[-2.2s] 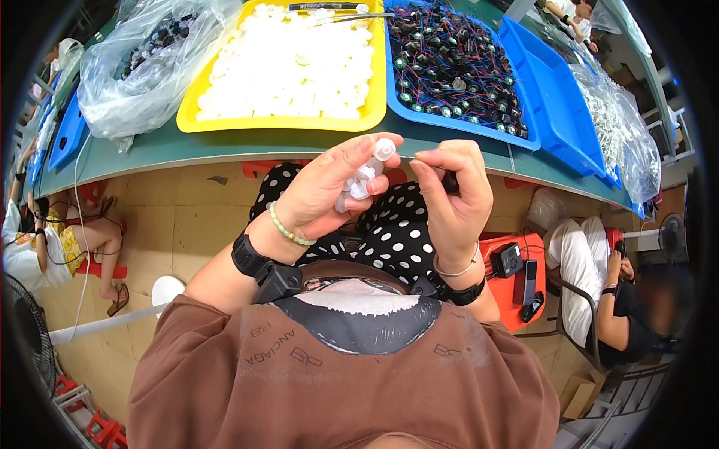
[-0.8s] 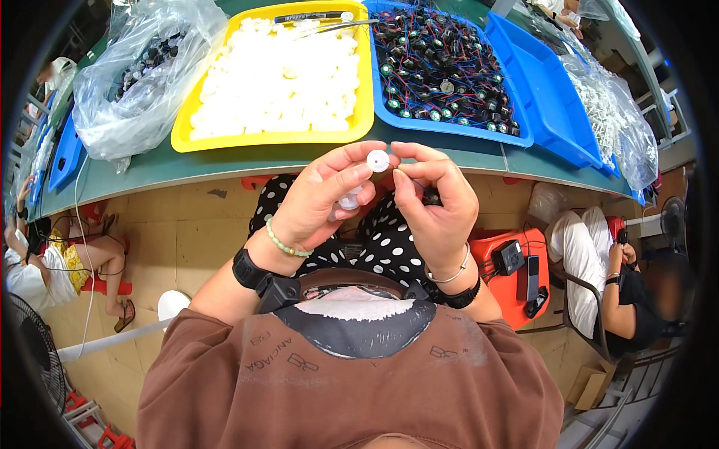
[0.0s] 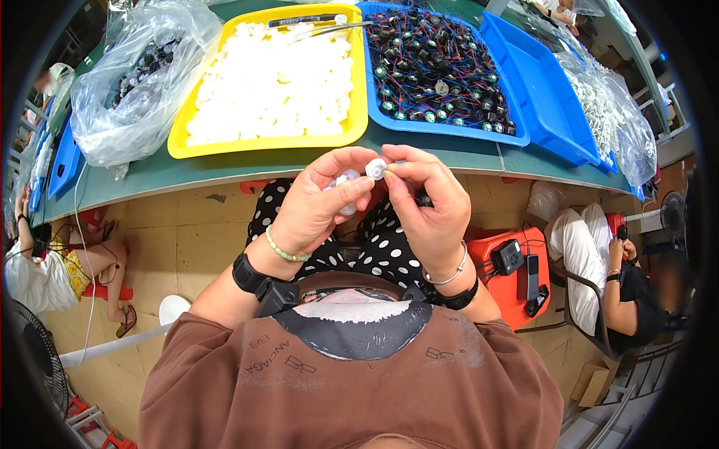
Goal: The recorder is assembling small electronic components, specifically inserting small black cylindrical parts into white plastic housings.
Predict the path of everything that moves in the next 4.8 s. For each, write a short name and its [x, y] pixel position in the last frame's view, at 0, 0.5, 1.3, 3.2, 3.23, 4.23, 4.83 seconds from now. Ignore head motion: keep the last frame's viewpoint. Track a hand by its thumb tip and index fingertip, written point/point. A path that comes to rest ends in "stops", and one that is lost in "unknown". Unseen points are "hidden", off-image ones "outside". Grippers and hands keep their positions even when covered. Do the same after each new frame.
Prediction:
white plastic housing: [376, 168] [374, 162] [378, 176] [363, 162] [364, 161] [367, 165] [371, 167]
left hand: [368, 181]/[374, 159] [367, 177]/[371, 152] [366, 178]/[383, 166] [354, 161]/[367, 158] [355, 161]/[367, 158] [359, 169]/[370, 162] [363, 168]/[371, 163]

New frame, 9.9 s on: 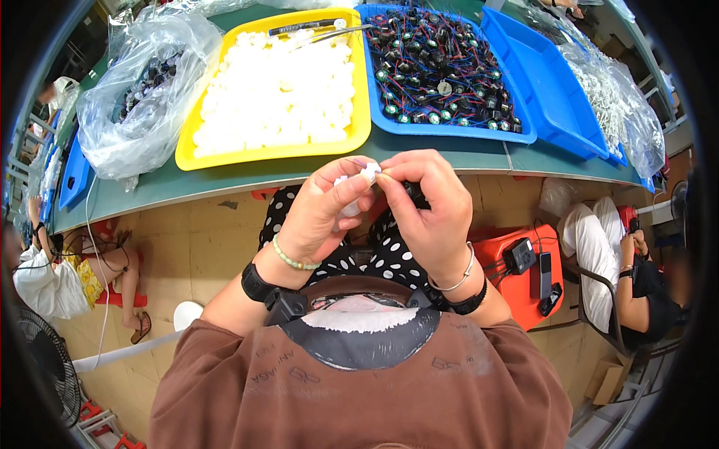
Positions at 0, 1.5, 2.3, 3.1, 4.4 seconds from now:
white plastic housing: [371, 172] [376, 173] [378, 175] [382, 172] [389, 179]
black cylindrical part with wires: [413, 192] [419, 190] [420, 201] [418, 196] [423, 204]
left hand: [362, 176]/[370, 168] [370, 181]/[375, 169] [374, 183]/[376, 172] [379, 179]/[379, 171] [379, 187]/[383, 171]
right hand: [386, 179]/[395, 177] [394, 178]/[395, 168] [392, 182]/[396, 168] [398, 175]/[397, 159] [397, 182]/[402, 168]

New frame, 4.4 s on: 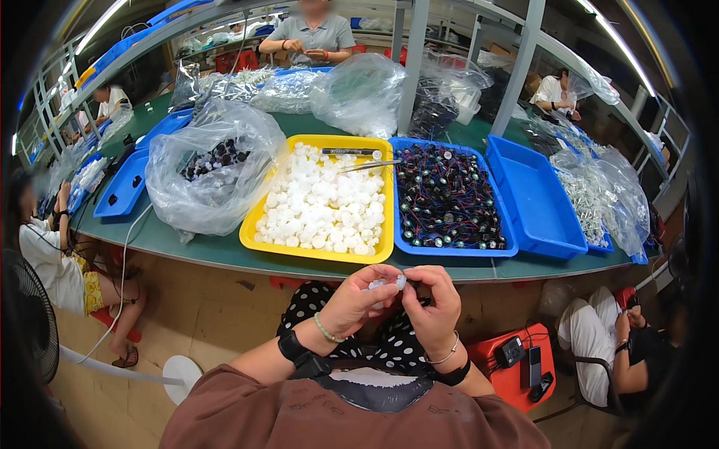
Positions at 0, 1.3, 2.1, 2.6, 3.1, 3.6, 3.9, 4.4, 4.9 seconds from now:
white plastic housing: [401, 281] [398, 277] [412, 283] [408, 282] [414, 286] [419, 283] [413, 284] [409, 279] [410, 277]
black cylindrical part with wires: [424, 299] [407, 278] [414, 275] [404, 276] [411, 280] [413, 281] [406, 284] [402, 279] [403, 277]
left hand: [394, 286]/[397, 275] [388, 279]/[393, 273] [383, 264]/[398, 284] [398, 295]/[395, 258] [402, 298]/[399, 275] [406, 300]/[404, 275] [404, 301]/[404, 277] [398, 291]/[400, 273] [398, 290]/[402, 272]
right hand: [406, 283]/[411, 273] [405, 289]/[410, 267] [405, 287]/[411, 263] [409, 285]/[398, 264] [414, 288]/[410, 273] [428, 279]/[414, 267] [416, 284]/[415, 261] [412, 291]/[411, 272] [415, 286]/[413, 273]

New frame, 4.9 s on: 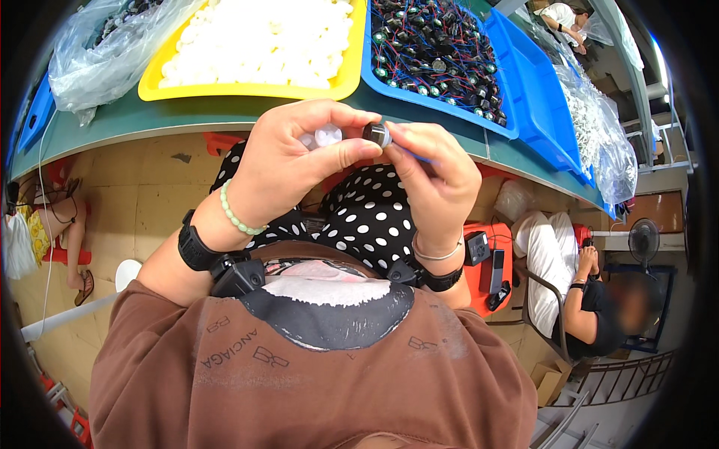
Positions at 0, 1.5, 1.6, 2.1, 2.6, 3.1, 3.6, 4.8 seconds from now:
handful of white plastic housings: [322, 137] [162, 35] [209, 54] [332, 196] [310, 155] [324, 119] [333, 154] [313, 126]
black cylindrical part with wires: hidden hidden hidden hidden hidden [389, 103] [360, 128] [396, 145]
left hand: [365, 153]/[373, 127] outside [197, 4]/outside [347, 160]/[368, 174] [338, 120]/[357, 122] [365, 117]/[379, 87] [354, 119]/[373, 118] [340, 117]/[350, 116]
right hand: [391, 150]/[393, 130] [392, 148]/[413, 106] [403, 145]/[420, 108] [440, 88]/[444, 77] [421, 67]/[420, 64] [450, 76]/[424, 68] [375, 119]/[365, 107] [366, 136]/[369, 130]

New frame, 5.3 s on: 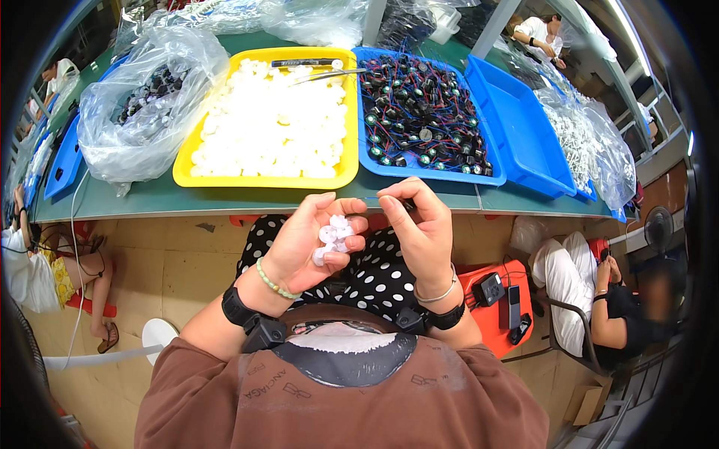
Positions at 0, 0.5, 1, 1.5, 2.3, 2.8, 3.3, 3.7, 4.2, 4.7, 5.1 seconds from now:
black cylindrical part with wires: [409, 205] [408, 212] [413, 213] [417, 217] [410, 225] [410, 228] [410, 224] [406, 226] [397, 219] stops
white plastic housing: hidden [339, 208] [354, 199] stops
left hand: [338, 192]/[359, 208] [333, 186]/[354, 199] [342, 197]/[362, 182] [343, 199]/[359, 184] [347, 210]/[363, 191] [354, 209]/[368, 193] [351, 208]/[367, 192] [351, 211]/[366, 191] [348, 206]/[361, 189] [342, 205]/[357, 188] [349, 205]/[362, 192]
right hand: [384, 202]/[384, 200] [379, 211]/[380, 205] [381, 210]/[386, 204] [383, 207]/[390, 203] [374, 210]/[380, 205] stops

